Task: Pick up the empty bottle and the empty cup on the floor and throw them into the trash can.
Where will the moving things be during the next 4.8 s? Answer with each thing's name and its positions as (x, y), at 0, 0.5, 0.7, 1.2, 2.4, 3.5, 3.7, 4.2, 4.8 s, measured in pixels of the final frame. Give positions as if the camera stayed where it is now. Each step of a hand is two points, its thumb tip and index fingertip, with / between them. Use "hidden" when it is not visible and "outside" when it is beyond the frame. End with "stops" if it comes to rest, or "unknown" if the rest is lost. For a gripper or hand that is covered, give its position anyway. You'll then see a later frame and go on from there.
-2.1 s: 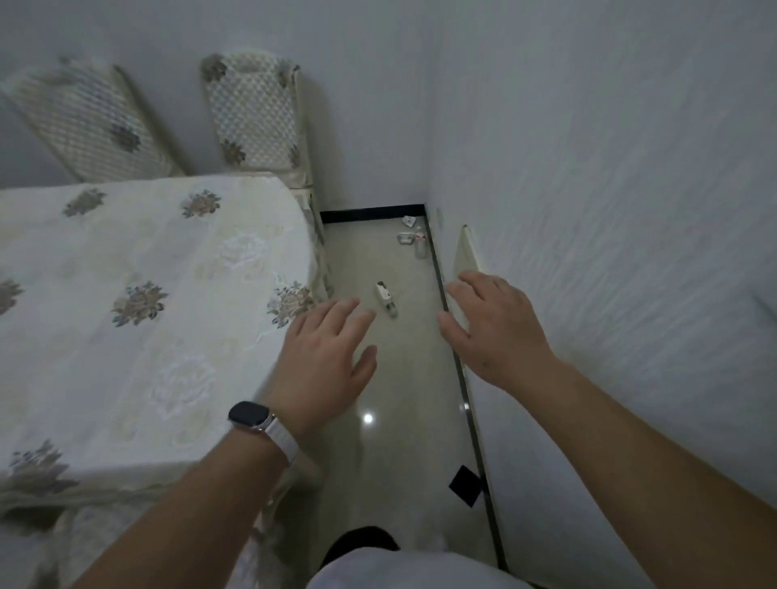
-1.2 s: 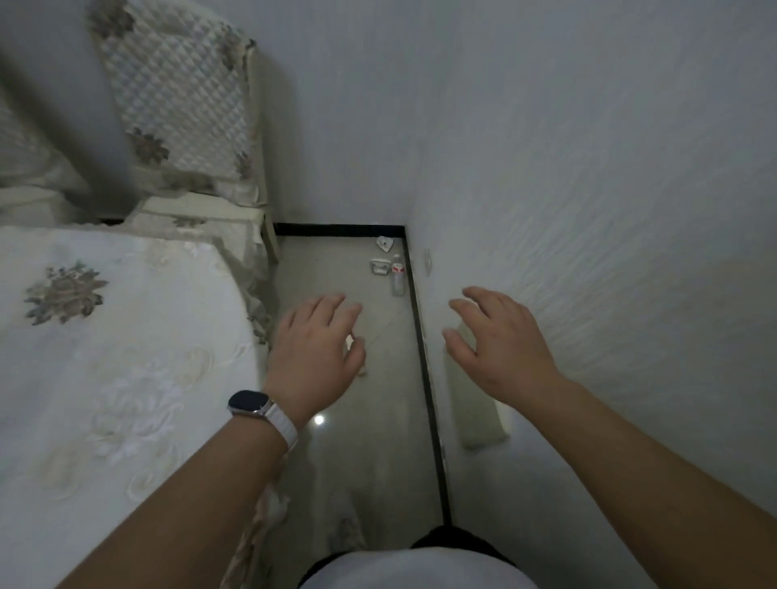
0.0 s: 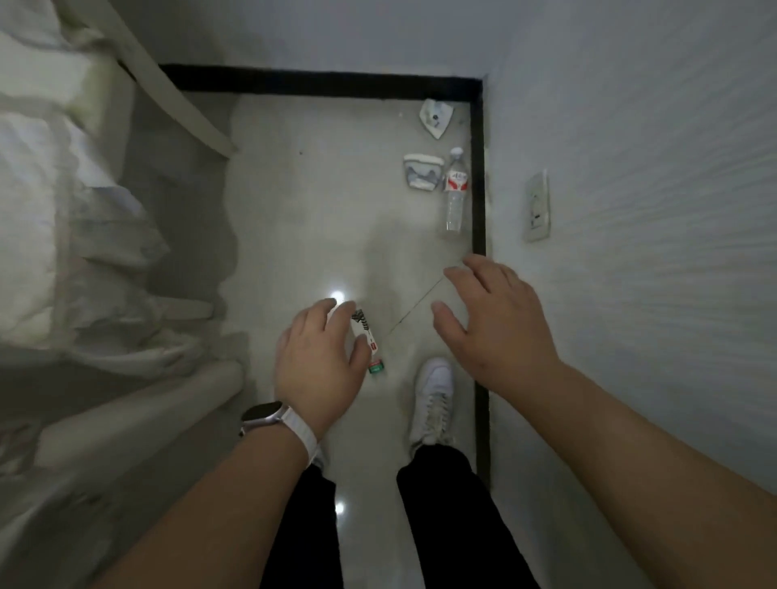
clear bottle with green neck label: (364, 336) (364, 336) (368, 337) (390, 293) (367, 203) hidden hidden hidden hidden
clear plastic water bottle with red and white label: (455, 191) (455, 191) (455, 191) (454, 186) outside hidden hidden hidden hidden
left hand: (362, 339)/(350, 312) (376, 325)/(350, 316) (383, 321)/(356, 307) (405, 272)/(379, 256) (402, 133)/(338, 84) unknown
right hand: (440, 303)/(450, 274) (428, 258)/(439, 239) (434, 245)/(448, 226) (438, 217)/(466, 202) (513, 116)/(571, 70) unknown

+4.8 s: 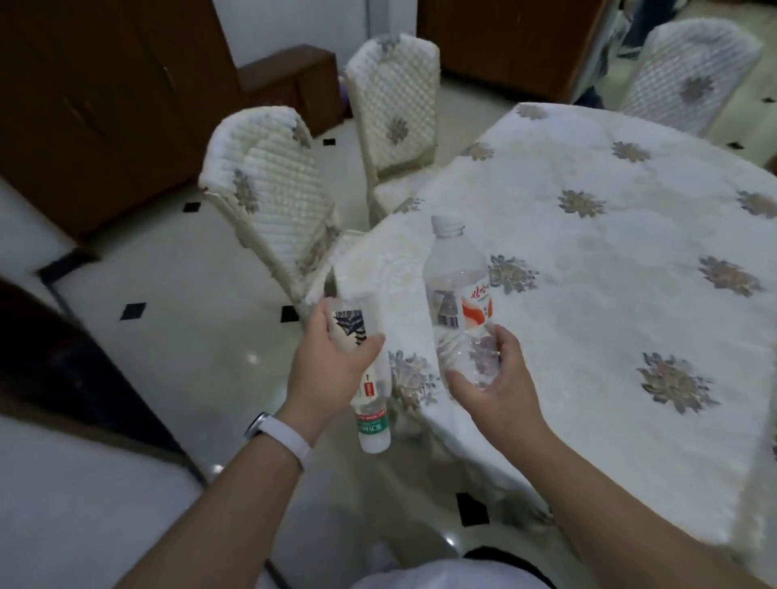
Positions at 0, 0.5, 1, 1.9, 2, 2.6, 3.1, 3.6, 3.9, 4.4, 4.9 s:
clear bottle with green neck label: (362, 370) (188, 319) (111, 213) (26, 138) (31, 136) (83, 71) (136, 38) (175, 1) (215, 3) outside outside
clear plastic water bottle with red and white label: (460, 304) (275, 240) (194, 152) (88, 88) (92, 86) (135, 42) (181, 23) outside outside outside outside
left hand: (379, 339)/(354, 313) (190, 288)/(159, 269) (112, 190)/(76, 170) (23, 119)/(1, 110) (31, 117)/(11, 108) (86, 59)/(72, 50) (143, 31)/(136, 19) outside (222, 0)/outside outside outside
right hand: (446, 369)/(485, 322) (269, 292)/(298, 255) (192, 191)/(216, 168) (89, 121)/(98, 98) (93, 117)/(101, 96) (131, 64)/(146, 53) (175, 44)/(182, 30) (199, 6)/(210, 1) (236, 8)/(244, 4) outside outside

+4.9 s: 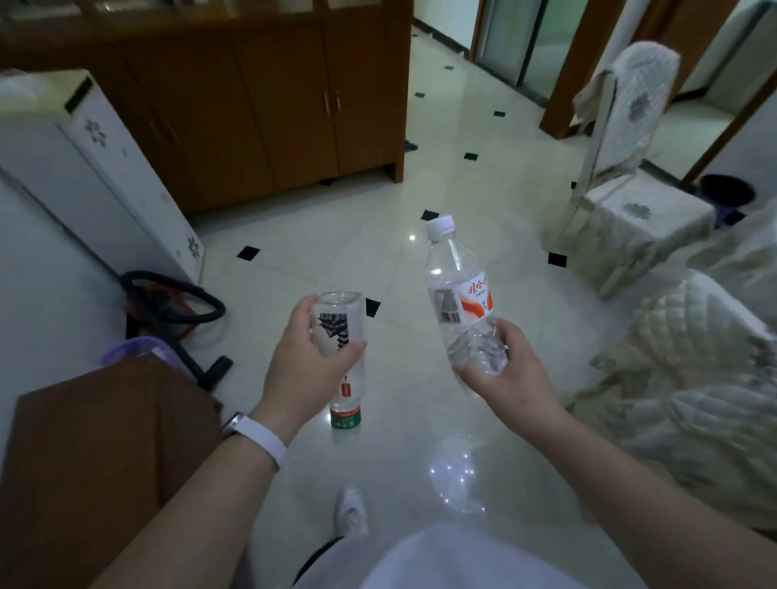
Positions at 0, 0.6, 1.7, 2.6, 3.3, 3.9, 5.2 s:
clear bottle with green neck label: (342, 361) (344, 216) (476, 98) (520, 35) (561, 2) outside outside
clear plastic water bottle with red and white label: (461, 301) (462, 186) (559, 100) (580, 41) (612, 7) outside (758, 5)
left hand: (365, 339)/(326, 295) (358, 199)/(340, 171) (486, 96)/(485, 77) (530, 30)/(527, 19) (569, 0)/outside outside outside
right hand: (458, 363)/(477, 332) (440, 222)/(467, 203) (535, 117)/(556, 110) (560, 49)/(581, 50) (592, 16)/(609, 14) outside/(632, 2) (731, 14)/(746, 15)

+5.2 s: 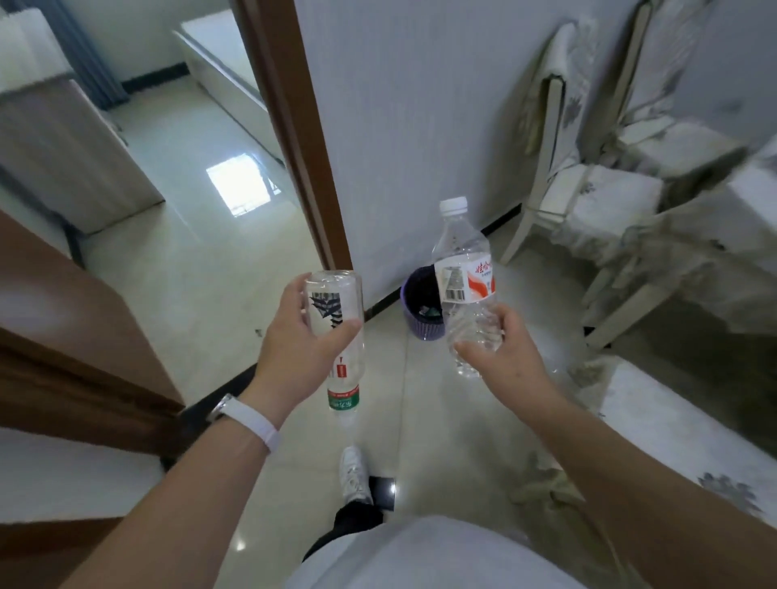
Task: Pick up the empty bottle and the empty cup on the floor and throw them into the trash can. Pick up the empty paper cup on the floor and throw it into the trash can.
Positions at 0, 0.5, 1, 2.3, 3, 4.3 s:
clear bottle with green neck label: (339, 344) (330, 222) (382, 182) (427, 276) (443, 261) hidden
clear plastic water bottle with red and white label: (466, 282) (451, 187) (466, 175) (453, 277) (446, 269) hidden
left hand: (354, 321)/(319, 277) (344, 205)/(329, 173) (394, 176)/(383, 150) (433, 278)/(428, 264) (437, 260)/(440, 256) (512, 250)/(539, 252)
right hand: (458, 344)/(480, 310) (432, 237)/(463, 215) (447, 203)/(470, 196) (440, 289)/(454, 287) (455, 267)/(461, 271) (517, 294)/(546, 316)

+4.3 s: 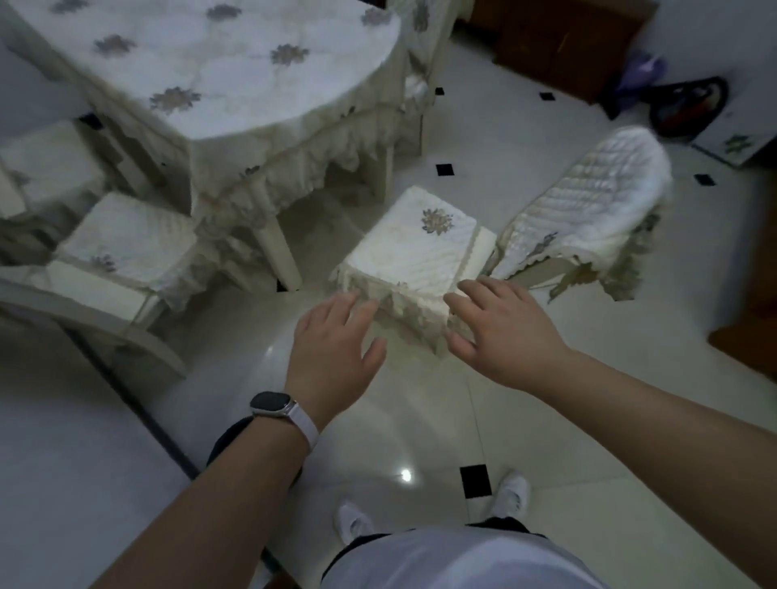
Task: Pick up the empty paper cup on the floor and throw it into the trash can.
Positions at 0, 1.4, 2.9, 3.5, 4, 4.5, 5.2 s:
left hand: (377, 339)/(368, 309) outside outside outside outside outside outside
right hand: (451, 332)/(457, 306) outside outside outside outside outside outside

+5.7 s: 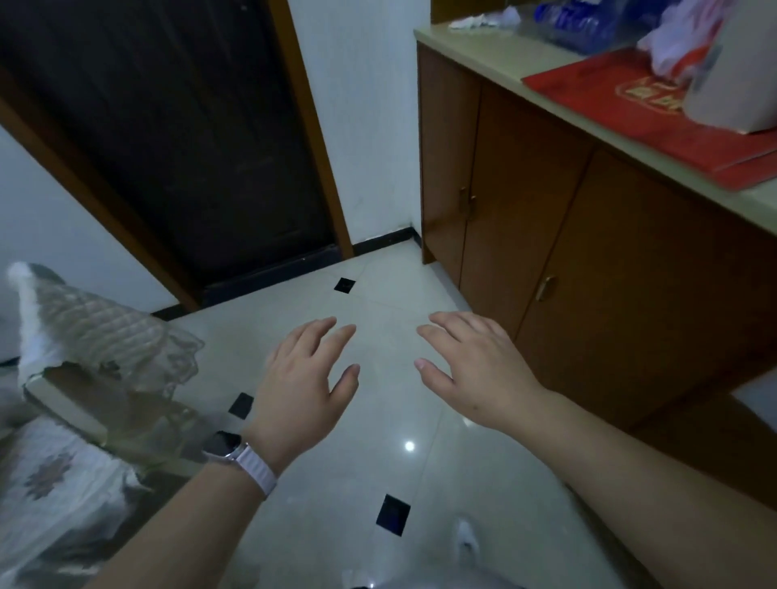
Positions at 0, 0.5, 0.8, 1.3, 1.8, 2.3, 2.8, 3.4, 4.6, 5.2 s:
left hand: (351, 366)/(345, 330) (292, 278)/(282, 260) (242, 229)/(235, 219) (168, 200)/(156, 187) (129, 152)/(119, 148) (71, 159)/(58, 159) outside outside outside outside
right hand: (422, 360)/(425, 337) (345, 259)/(348, 253) (272, 201)/(281, 200) (193, 180)/(194, 174) (146, 138)/(143, 137) (91, 135)/(84, 135) outside outside outside outside

